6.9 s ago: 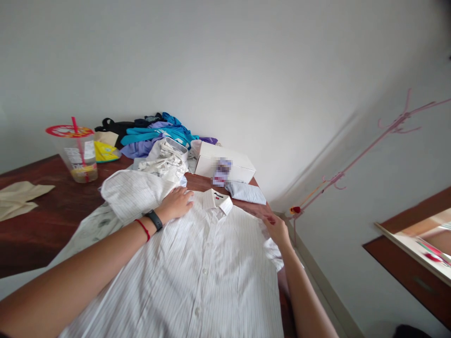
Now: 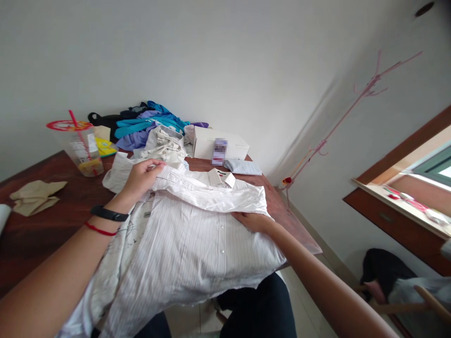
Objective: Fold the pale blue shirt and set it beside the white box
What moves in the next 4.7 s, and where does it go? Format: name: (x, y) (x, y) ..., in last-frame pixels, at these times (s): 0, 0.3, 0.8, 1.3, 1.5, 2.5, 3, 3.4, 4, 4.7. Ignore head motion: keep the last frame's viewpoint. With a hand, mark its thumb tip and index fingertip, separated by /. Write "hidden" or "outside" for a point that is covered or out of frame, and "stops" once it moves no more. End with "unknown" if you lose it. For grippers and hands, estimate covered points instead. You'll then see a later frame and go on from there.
left hand: (164, 167)/(165, 166) (163, 175)/(164, 174) (156, 175)/(161, 175) (166, 176)/(164, 168) (195, 198)/(200, 188) (195, 203)/(198, 194) (190, 201)/(191, 190) (188, 204)/(190, 190) (188, 202)/(188, 189) (182, 189)/(180, 180)
right hand: (233, 216)/(233, 207) (241, 221)/(235, 218) (248, 190)/(247, 186) (246, 192)/(249, 186) (249, 192)/(251, 186) (250, 191)/(246, 197) (267, 185)/(253, 187) (260, 186)/(249, 186) (246, 199)/(245, 189) (256, 189)/(253, 185)

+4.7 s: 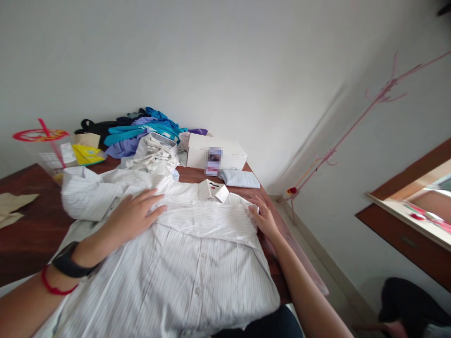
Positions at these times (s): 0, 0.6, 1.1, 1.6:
left hand: (161, 206)/(163, 195) (111, 202)/(118, 188) (104, 174)/(109, 162) (160, 200)/(161, 195)
right hand: (250, 207)/(248, 201) (253, 205)/(251, 203) (253, 205)/(251, 203) (243, 205)/(239, 205)

